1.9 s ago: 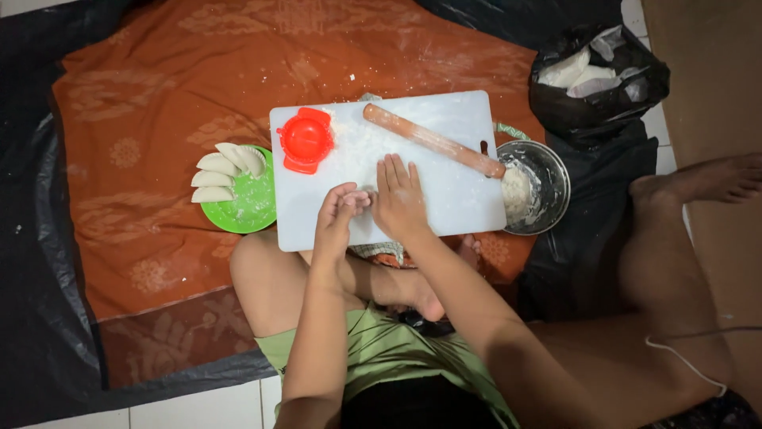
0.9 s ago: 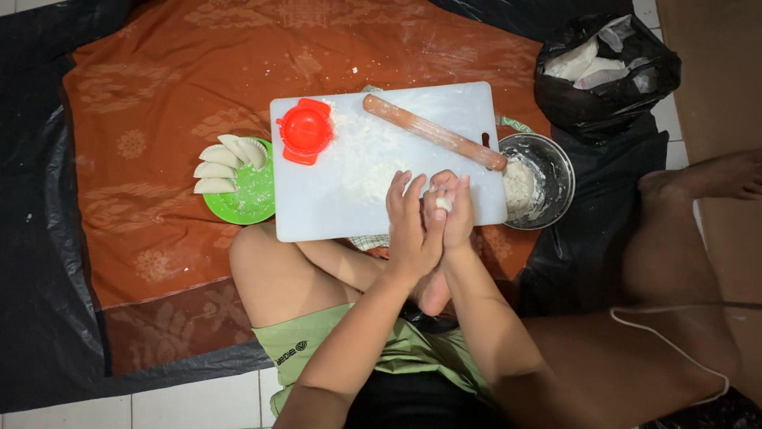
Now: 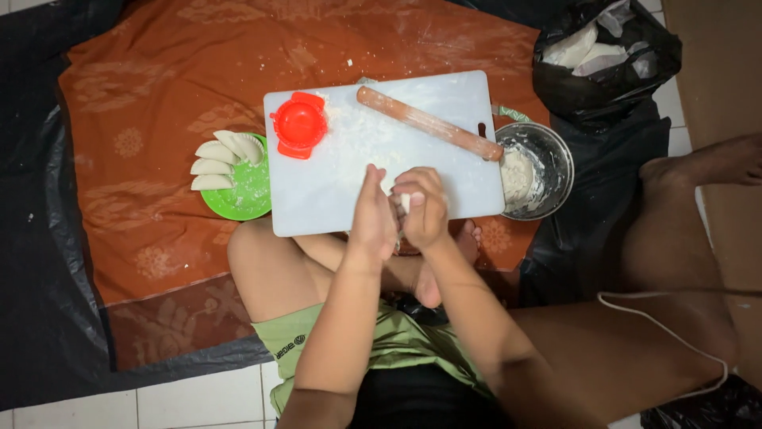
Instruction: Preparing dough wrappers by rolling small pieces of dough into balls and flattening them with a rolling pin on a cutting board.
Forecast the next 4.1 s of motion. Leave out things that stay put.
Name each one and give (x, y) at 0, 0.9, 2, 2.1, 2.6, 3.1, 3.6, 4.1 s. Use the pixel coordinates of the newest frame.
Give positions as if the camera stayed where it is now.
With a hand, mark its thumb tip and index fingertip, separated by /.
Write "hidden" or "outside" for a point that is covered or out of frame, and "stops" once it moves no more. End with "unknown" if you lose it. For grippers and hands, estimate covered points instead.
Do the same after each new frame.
small piece of white dough: (405, 203) hidden hidden hidden (394, 170) (391, 173) (392, 160) (397, 179)
left hand: (366, 160)/(382, 167) (333, 182)/(325, 176) (350, 188)/(340, 178) (348, 188)/(338, 178) (351, 189)/(343, 179) (352, 182)/(350, 177) (362, 185)/(356, 179) (354, 195)/(349, 189)
right hand: (422, 193)/(392, 192) (360, 169)/(368, 148) (390, 183)/(386, 163) (396, 192)/(391, 172) (390, 173)/(396, 164) (377, 185)/(387, 163) (389, 171)/(394, 150) (395, 178)/(392, 173)

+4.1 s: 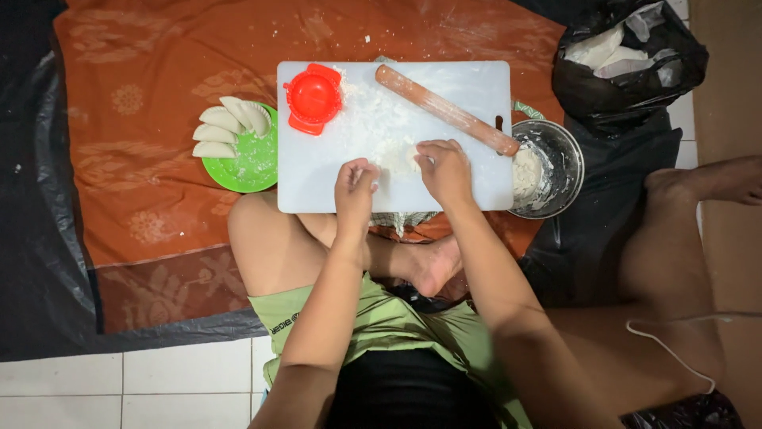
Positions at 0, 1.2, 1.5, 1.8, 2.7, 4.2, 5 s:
small piece of white dough: (420, 158) (414, 153) (413, 152) (411, 149) (412, 192) hidden hidden
left hand: (376, 172)/(370, 165) (361, 162)/(360, 160) (361, 163)/(359, 160) (372, 160)/(369, 158) (375, 148)/(395, 151) (381, 146)/(385, 143) (353, 148)/(360, 146)
right hand: (419, 157)/(416, 151) (421, 164)/(418, 150) (415, 163)/(417, 149) (413, 151)/(417, 147) (428, 173)/(407, 180) (430, 142)/(423, 150) (396, 154)/(394, 124)

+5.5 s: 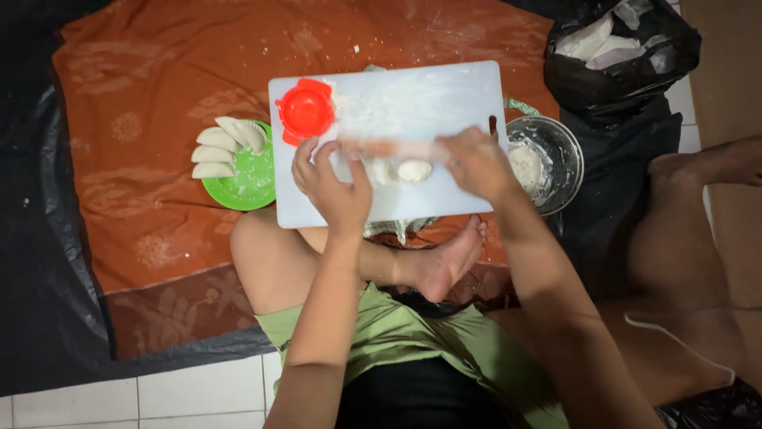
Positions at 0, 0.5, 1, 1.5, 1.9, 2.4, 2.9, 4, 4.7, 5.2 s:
wooden rolling pin: (411, 149) (415, 164) (414, 171) (413, 174) (418, 196) (416, 184) (418, 160) (465, 121) (431, 193) (439, 192)
small piece of white dough: (414, 170) (414, 170) (414, 170) (414, 170) (414, 170) (414, 170) (414, 170) (435, 175) stops
left hand: (357, 154)/(341, 146) (390, 121)/(367, 108) (390, 129)/(357, 104) (396, 141)/(364, 110) (403, 187)/(380, 155) (410, 177)/(384, 141) (410, 126)/(385, 100) (431, 173)/(421, 176) (414, 162)/(392, 131) (430, 181)/(399, 147)
right hand: (446, 158)/(447, 146) (431, 128)/(443, 107) (432, 131)/(440, 107) (434, 143)/(442, 119) (432, 206)/(443, 165) (433, 182)/(436, 148) (428, 138)/(439, 104) (490, 166)/(504, 143) (447, 177)/(456, 149) (465, 165)/(472, 140)

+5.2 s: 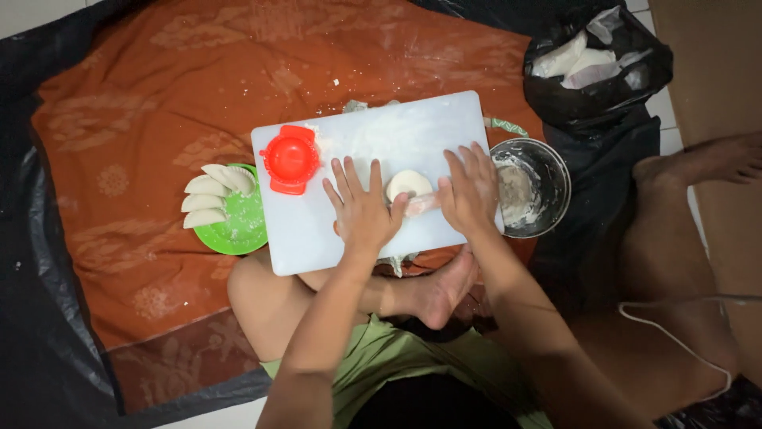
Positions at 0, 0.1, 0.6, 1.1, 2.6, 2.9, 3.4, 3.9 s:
wooden rolling pin: (417, 205) (414, 199) (411, 201) (412, 197) (404, 185) (432, 119) (498, 74) (410, 210)
small piece of white dough: (410, 191) (410, 191) (410, 191) (410, 191) (410, 191) (402, 180) (420, 161) (404, 180)
left hand: (408, 195)/(375, 163) (403, 180)/(368, 148) (403, 189)/(366, 158) (404, 187)/(370, 157) (374, 204)/(370, 186) (413, 217)/(411, 186) (393, 152)/(401, 151) (393, 195)/(374, 169)
right hand: (440, 177)/(445, 152) (435, 168)/(443, 144) (434, 178)/(439, 153) (436, 177)/(441, 148) (426, 189)/(428, 167) (460, 164)/(470, 146) (488, 146)/(496, 127) (422, 218)/(423, 189)

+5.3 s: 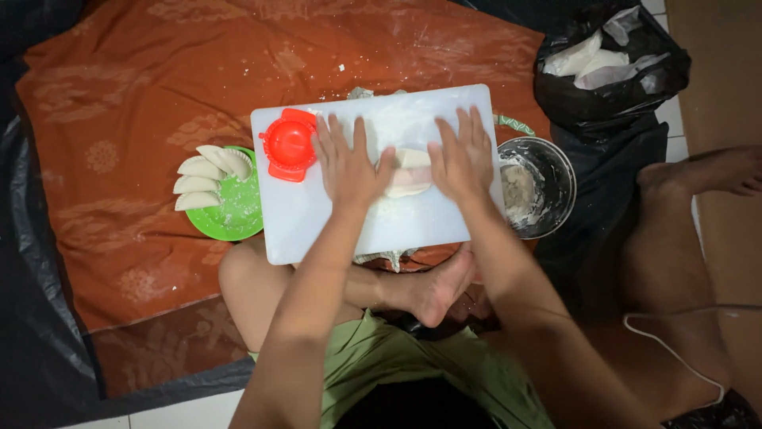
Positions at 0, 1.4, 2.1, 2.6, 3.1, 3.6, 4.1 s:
wooden rolling pin: (411, 175) (400, 162) (426, 185) (453, 149) (466, 139) (427, 206) (427, 213)
small piece of white dough: (405, 172) (405, 172) (405, 172) (410, 168) (422, 189) (427, 208) (427, 208)
left hand: (394, 150)/(359, 121) (382, 123)/(355, 92) (333, 212)/(316, 191) (411, 159)/(385, 133) (416, 220)/(419, 208) (423, 194)/(394, 158) (426, 210)/(388, 175)
right hand: (431, 144)/(438, 121) (425, 110)/(434, 88) (451, 200)/(456, 185) (479, 183)/(489, 166) (491, 183)/(503, 165) (447, 194)/(455, 170) (461, 204)/(472, 176)

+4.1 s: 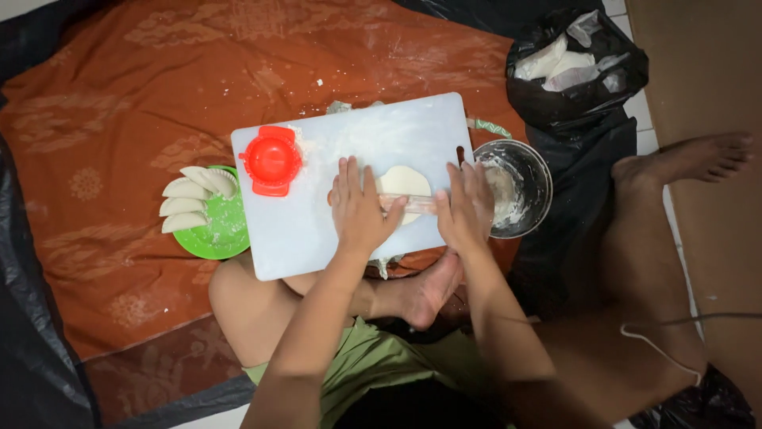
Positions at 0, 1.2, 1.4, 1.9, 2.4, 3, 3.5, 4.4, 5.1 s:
wooden rolling pin: (408, 204) (409, 174) (424, 191) (427, 153) (445, 128) (464, 115) (398, 213) (394, 186) (414, 214)
small piece of white dough: (402, 193) (402, 193) (402, 193) (408, 192) (414, 185) (417, 182) (402, 195) stops
left hand: (407, 201)/(368, 170) (390, 144)/(357, 111) (389, 184)/(356, 149) (403, 211)/(386, 191) (422, 198)/(417, 191) (391, 170)/(393, 158) (385, 198)/(357, 172) (372, 143)/(347, 120) (383, 211)/(350, 182)
right hand: (440, 193)/(449, 166) (434, 134)/(452, 112) (434, 190)/(441, 164) (460, 186)/(461, 162) (472, 177)/(479, 151) (484, 171)/(497, 143) (419, 223)/(414, 196) (417, 148)/(422, 122) (425, 226)/(428, 197)

